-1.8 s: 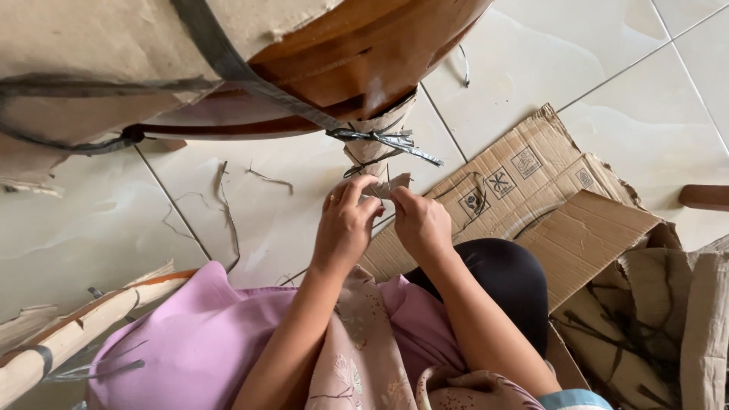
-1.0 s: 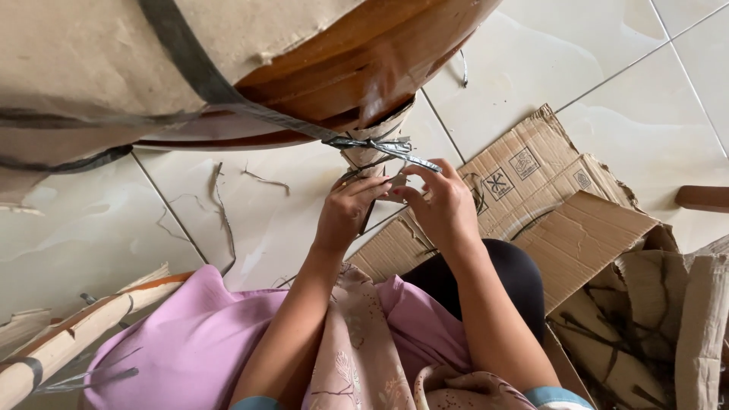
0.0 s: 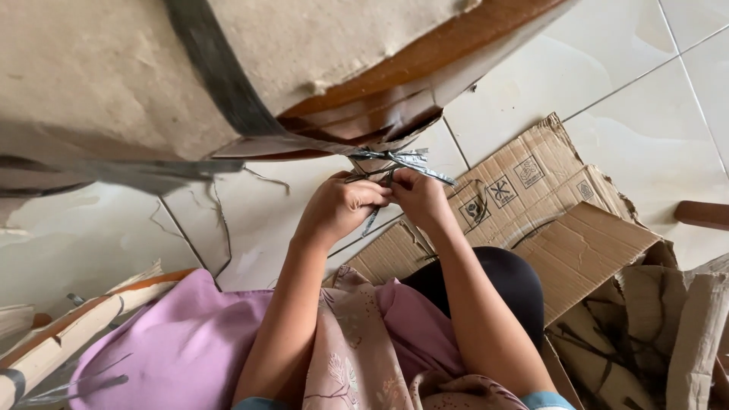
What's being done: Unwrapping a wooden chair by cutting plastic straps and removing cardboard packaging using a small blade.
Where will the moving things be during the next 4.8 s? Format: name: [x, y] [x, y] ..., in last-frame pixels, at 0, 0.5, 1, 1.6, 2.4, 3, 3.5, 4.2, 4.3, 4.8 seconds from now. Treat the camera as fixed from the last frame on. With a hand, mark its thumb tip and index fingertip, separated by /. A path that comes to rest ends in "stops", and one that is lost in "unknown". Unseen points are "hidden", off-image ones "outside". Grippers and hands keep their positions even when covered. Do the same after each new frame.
short dark plastic string: [380, 191] [384, 188] [376, 194] [381, 189] [366, 167] [369, 171] [373, 170] [376, 167] [373, 169] [363, 180]
left hand: [378, 201]/[385, 205] [376, 202]/[386, 205] [379, 196]/[381, 211] [370, 196]/[376, 199] [338, 156]/[344, 159] [370, 179]/[369, 193] [351, 178]/[366, 182] [363, 168]/[366, 172] [369, 169]/[367, 176] [371, 180]/[364, 172]
right hand: [394, 191]/[390, 188] [390, 178]/[389, 179] [378, 176]/[377, 182] [389, 191]/[382, 185] [410, 165]/[398, 164] [403, 200]/[386, 196] [397, 187]/[398, 186] [404, 180]/[401, 176] [403, 188]/[396, 183] [358, 211]/[352, 214]

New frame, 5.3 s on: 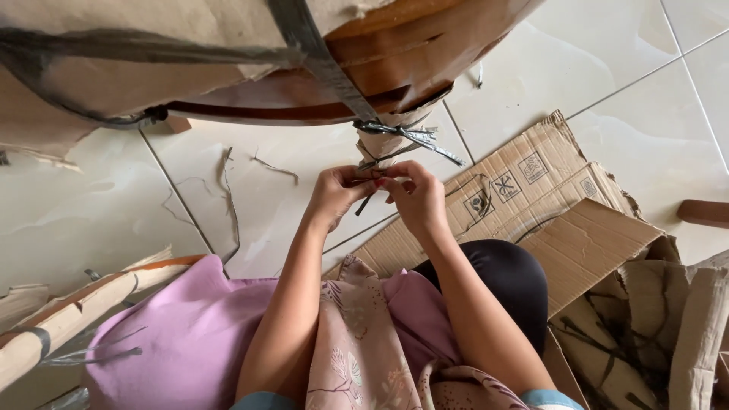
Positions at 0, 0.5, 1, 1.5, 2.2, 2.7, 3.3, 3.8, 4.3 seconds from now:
left hand: [378, 178]/[374, 175] [378, 178]/[375, 178] [371, 177]/[368, 191] [371, 180]/[371, 185] [372, 181]/[373, 182] [373, 182]/[375, 175] [371, 181]/[367, 181] [368, 180]/[363, 181] [373, 185]/[372, 186]
right hand: [382, 193]/[380, 189] [380, 186]/[384, 176] [382, 182]/[383, 172] [381, 175]/[387, 170] [380, 179]/[391, 163] [383, 181]/[393, 163] [385, 182]/[393, 164] [389, 181]/[387, 172] [381, 182]/[383, 176]

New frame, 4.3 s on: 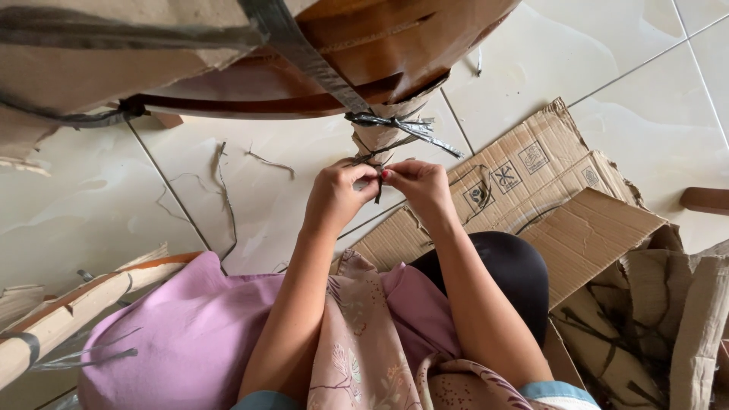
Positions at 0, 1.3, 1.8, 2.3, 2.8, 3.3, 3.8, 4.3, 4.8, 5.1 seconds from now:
long thin black plastic string: [487, 191] [487, 191] [487, 191] [487, 191] [487, 191] [487, 191] [476, 206] [449, 195] [390, 207] [410, 191]
left hand: [376, 179]/[375, 180] [377, 179]/[367, 172] [376, 174]/[381, 169] [371, 171]/[374, 171] [364, 172]/[364, 173] [366, 193]/[359, 193] [409, 224]/[407, 208] [405, 214]/[408, 211] [352, 215]/[350, 217] [350, 209]/[348, 209]
right hand: [384, 176]/[386, 170] [385, 173]/[388, 163] [387, 172]/[395, 166] [389, 171]/[393, 160] [403, 164]/[403, 152] [445, 165]/[454, 133] [514, 184]/[518, 158] [462, 195]/[456, 167] [405, 208]/[402, 207] [453, 179]/[451, 178]

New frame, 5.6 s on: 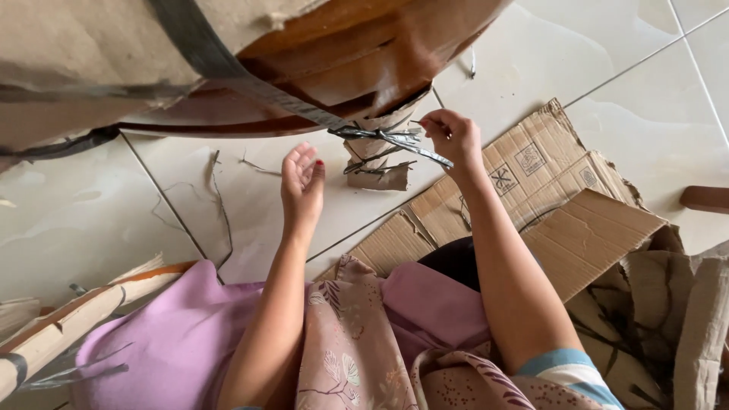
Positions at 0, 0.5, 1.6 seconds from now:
long thin black plastic string: [417, 123] [343, 159] [382, 162]
left hand: [319, 162]/[304, 143] [338, 161]/[339, 152] [337, 172]/[338, 182]
right hand: [426, 123]/[424, 122] [406, 134]/[409, 132] [403, 173]/[388, 160]

